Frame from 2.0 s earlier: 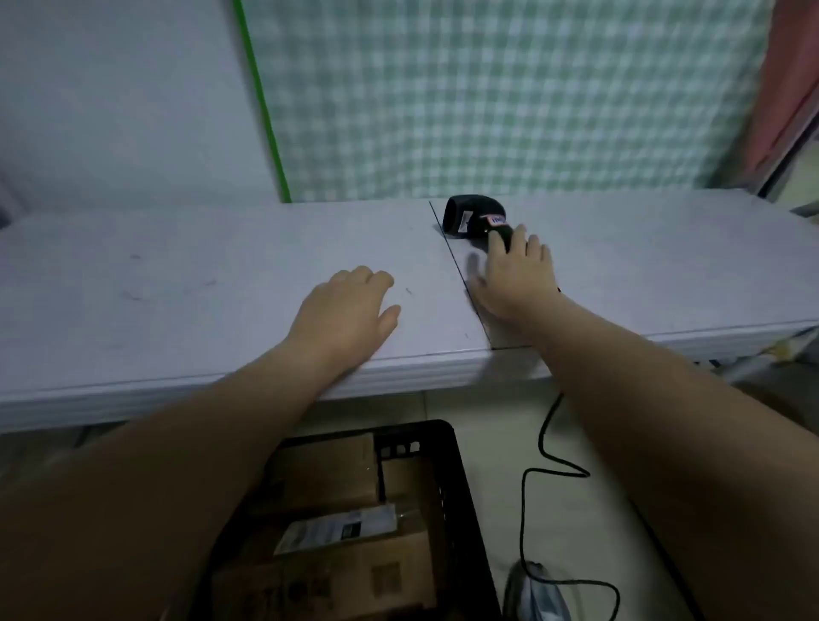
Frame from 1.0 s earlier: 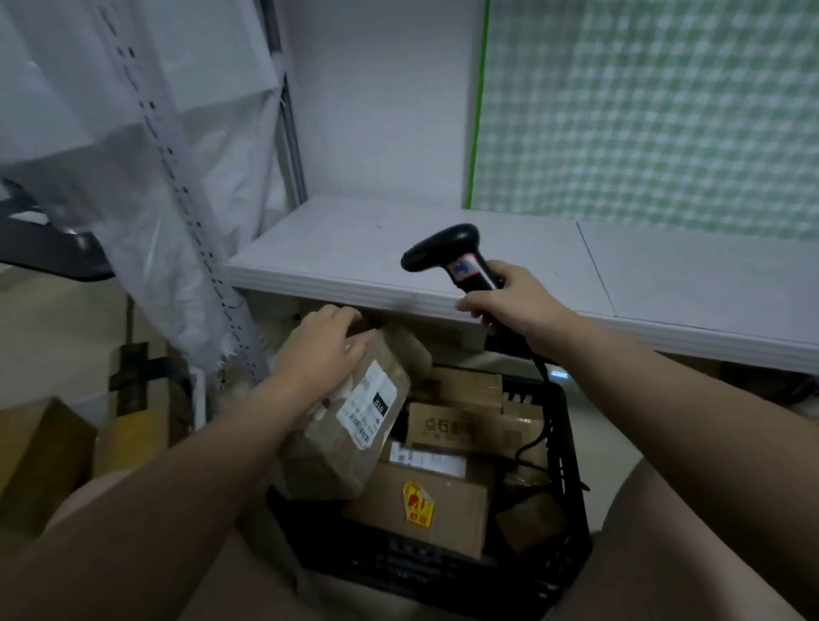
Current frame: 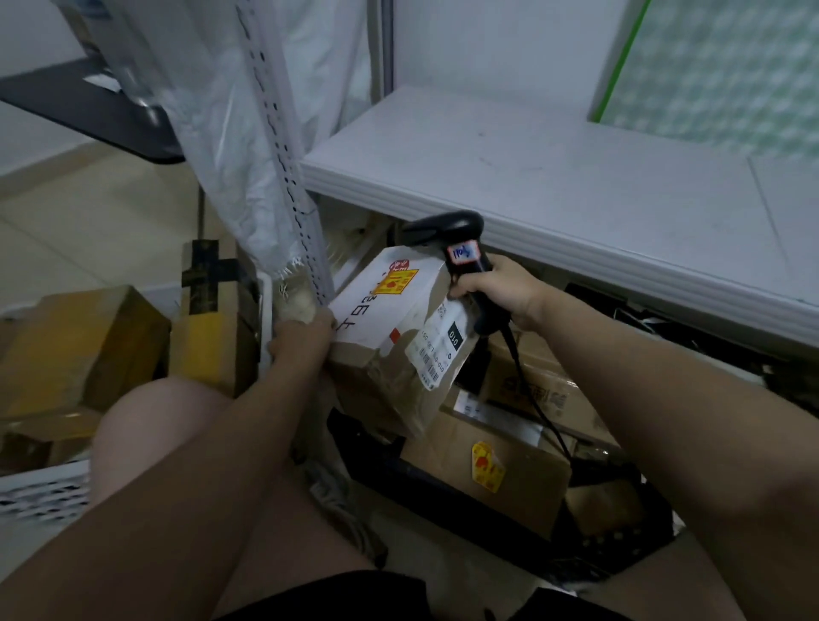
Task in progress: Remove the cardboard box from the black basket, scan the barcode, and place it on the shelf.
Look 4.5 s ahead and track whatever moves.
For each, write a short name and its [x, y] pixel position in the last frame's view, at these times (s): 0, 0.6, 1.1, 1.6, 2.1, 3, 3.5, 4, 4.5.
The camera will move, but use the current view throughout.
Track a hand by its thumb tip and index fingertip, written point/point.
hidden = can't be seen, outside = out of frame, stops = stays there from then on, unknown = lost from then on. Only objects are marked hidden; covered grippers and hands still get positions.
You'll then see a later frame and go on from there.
black handheld barcode scanner: [465, 260] [813, 134] [789, 147] [785, 143] outside outside [810, 171] [669, 131] [742, 93]
taped cardboard box with white top: [397, 335] [610, 172] [647, 166] [661, 94] [725, 97] [736, 97] [705, 80] [556, 119] [536, 117]
left hand: [327, 314]/[289, 325] [529, 136]/[489, 105] [576, 91]/[538, 89] [671, 96]/outside [704, 73]/outside [739, 63]/[757, 9] [673, 70]/[674, 17] [477, 129]/[492, 68] [603, 156]/[627, 88]
right hand: [450, 295]/[449, 275] [735, 188]/[760, 149] [744, 171]/[770, 138] [728, 169]/[736, 154] [810, 158]/outside [815, 186]/outside [771, 165]/[791, 154] [639, 128]/[639, 123] [711, 96]/[713, 97]

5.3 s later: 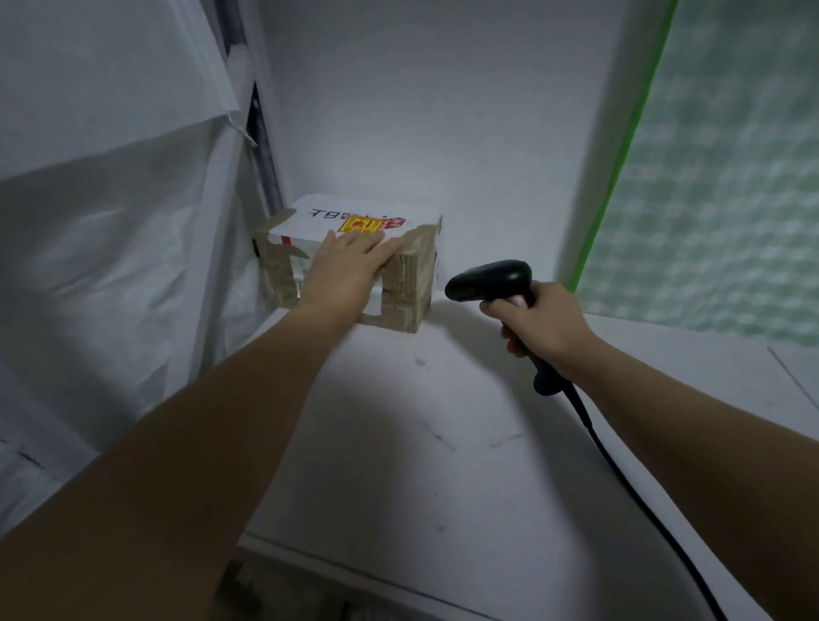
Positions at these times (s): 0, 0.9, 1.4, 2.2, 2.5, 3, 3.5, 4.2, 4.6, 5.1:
black handheld barcode scanner: [512, 307] outside outside outside hidden outside outside outside outside outside
brown box with printed Chinese characters: outside outside outside outside hidden outside outside [782, 536] [792, 548] [594, 506]
left hand: [375, 256]/[395, 231] [518, 617]/[510, 522] outside outside unknown
right hand: [488, 304]/[495, 311] outside outside outside unknown

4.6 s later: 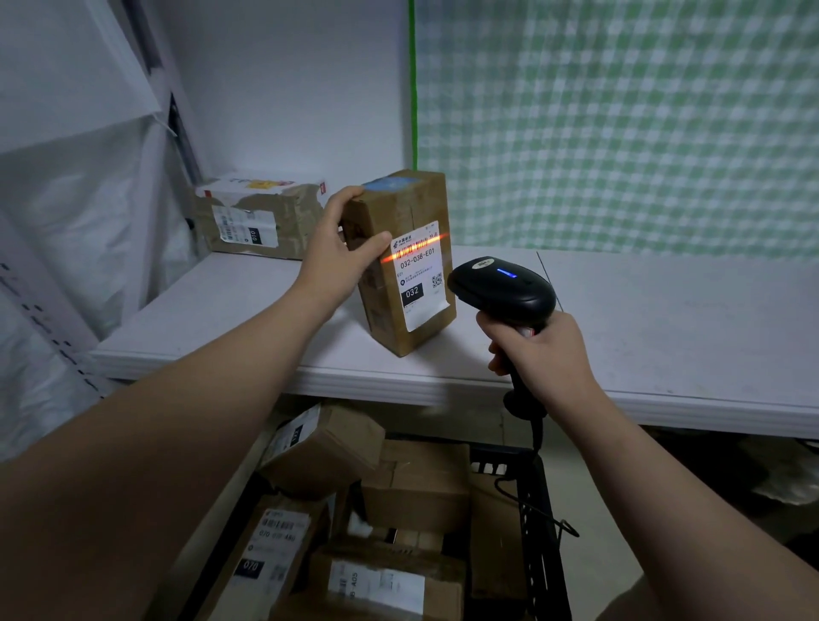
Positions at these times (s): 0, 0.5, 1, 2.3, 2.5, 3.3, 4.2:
black handheld barcode scanner: [514, 319] [466, 328] [472, 268] [443, 328] [434, 423] [452, 598] [496, 402]
brown box with printed Chinese characters: [403, 262] [381, 308] [379, 279] [367, 237] stops
brown box with yellow-red sticker: outside outside outside outside outside outside [367, 402]
left hand: [385, 232]/[365, 191] [342, 287]/[305, 293] [365, 279]/[384, 258] [342, 323]/[347, 293] [330, 410]/[334, 376] [329, 575]/[300, 555] [276, 368]/[265, 343]
right hand: [483, 318]/[510, 347] [435, 324]/[447, 325] [446, 262]/[454, 269] [414, 322]/[429, 340] [410, 421]/[427, 447] [416, 613]/[431, 608] [449, 416]/[460, 388]

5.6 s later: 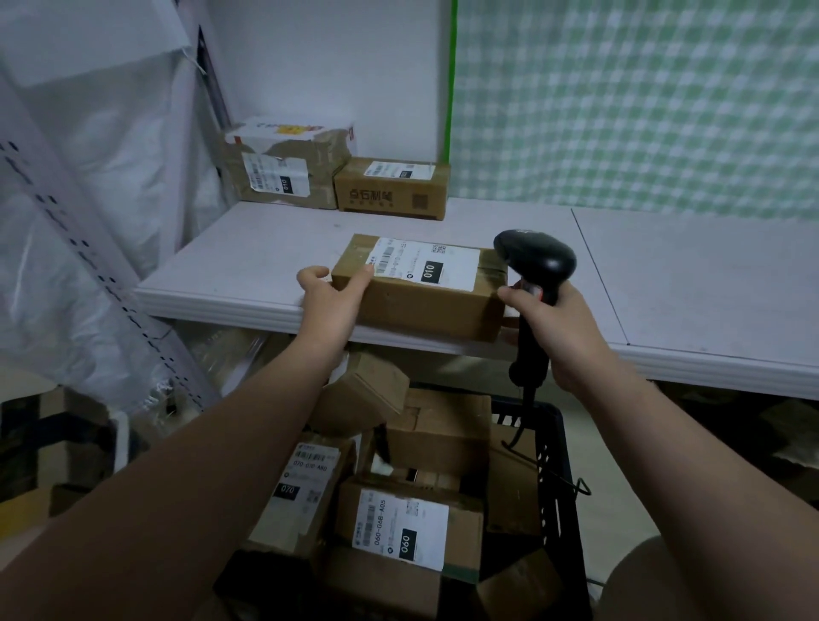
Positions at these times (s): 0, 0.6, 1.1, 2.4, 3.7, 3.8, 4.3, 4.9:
black handheld barcode scanner: [535, 289] [548, 258] [552, 255] [521, 266] [594, 247] [591, 248] [573, 246] [463, 410]
brown box with yellow-red sticker: [422, 286] [439, 225] [437, 225] [420, 236] [517, 198] [513, 194] [510, 188] [510, 188]
left hand: [365, 261]/[333, 265] [427, 192]/[394, 149] [420, 172]/[410, 138] [374, 178]/[363, 168] [491, 191]/[508, 173] [486, 189]/[504, 171] [495, 199]/[496, 164] [367, 390]/[357, 371]
right hand: [502, 286]/[510, 285] [517, 260]/[525, 269] [517, 258]/[530, 279] [486, 263]/[498, 275] [578, 234]/[573, 241] [576, 234]/[571, 241] [555, 237]/[550, 243] [435, 415]/[444, 418]

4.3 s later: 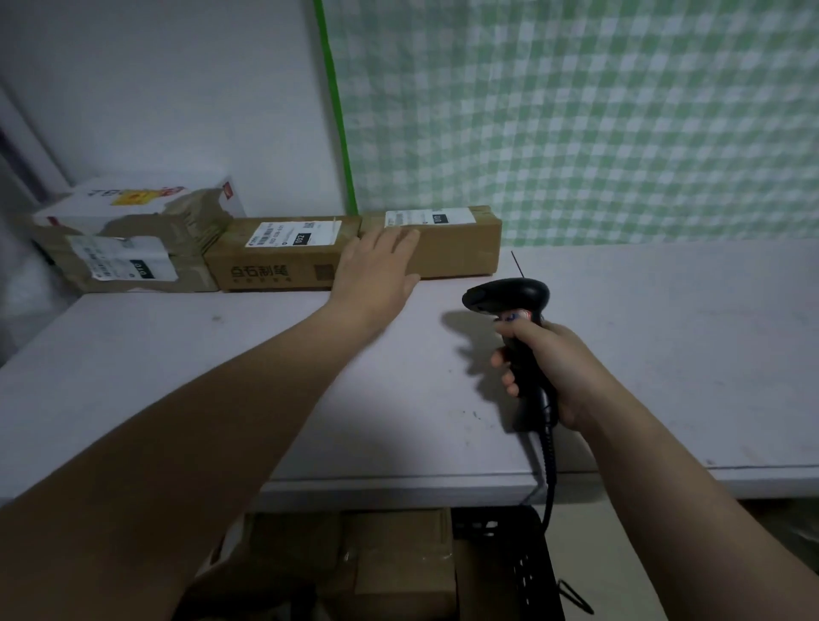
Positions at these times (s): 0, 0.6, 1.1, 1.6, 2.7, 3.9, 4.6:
black handheld barcode scanner: [521, 335] outside outside outside [487, 491] [527, 436] [551, 473]
brown box with green tape and 060 label: outside outside outside outside [357, 493] [345, 388] [343, 385]
left hand: [415, 267]/[410, 222] outside/[239, 572] outside/[221, 586] outside [305, 580]/[279, 413] [260, 290]/[240, 256] [250, 281]/[233, 249]
right hand: [496, 324]/[491, 332] outside outside outside [425, 511]/[442, 499] [463, 438]/[518, 494] [479, 470]/[495, 492]

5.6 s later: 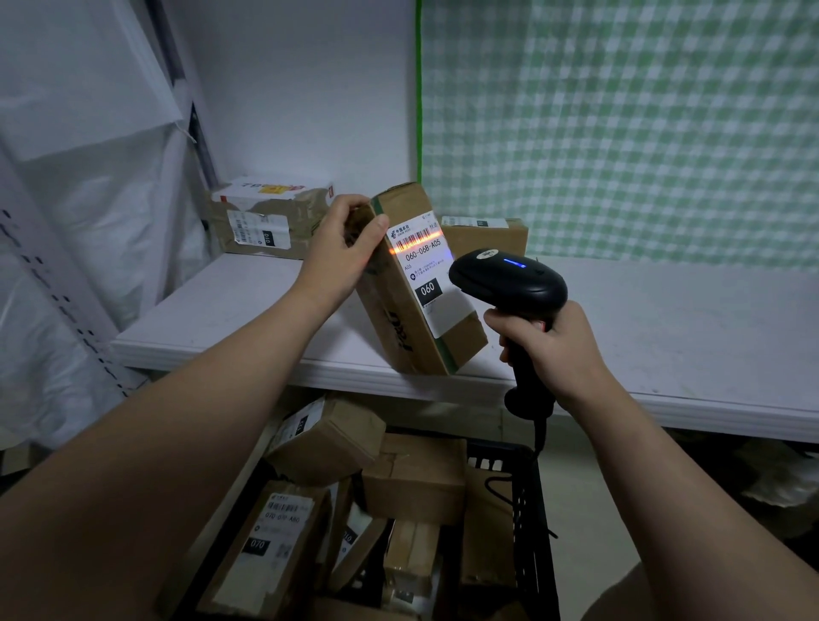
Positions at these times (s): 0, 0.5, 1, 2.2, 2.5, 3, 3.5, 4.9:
black handheld barcode scanner: [520, 312] [489, 324] [432, 258] [341, 268] [351, 281] [371, 412] [362, 523] [465, 376]
brown box with green tape and 060 label: [417, 280] [393, 280] [325, 252] [236, 247] [230, 245] [233, 258] stops
flat brown box with 070 label: [266, 548] [266, 548] [266, 548] [266, 548] [266, 548] [266, 548] [287, 525] [401, 340]
left hand: [383, 214]/[375, 204] [342, 226]/[334, 214] [266, 258]/[245, 224] [290, 259]/[273, 237] [292, 261]/[268, 236] [291, 425]/[282, 403] [295, 581]/[263, 522] [421, 409]/[362, 331]
right hand: [487, 317]/[490, 315] [460, 315]/[466, 316] [400, 259]/[405, 250] [320, 265]/[324, 268] [328, 276]/[335, 287] [347, 416]/[352, 424] [337, 531]/[345, 543] [426, 377]/[430, 372]

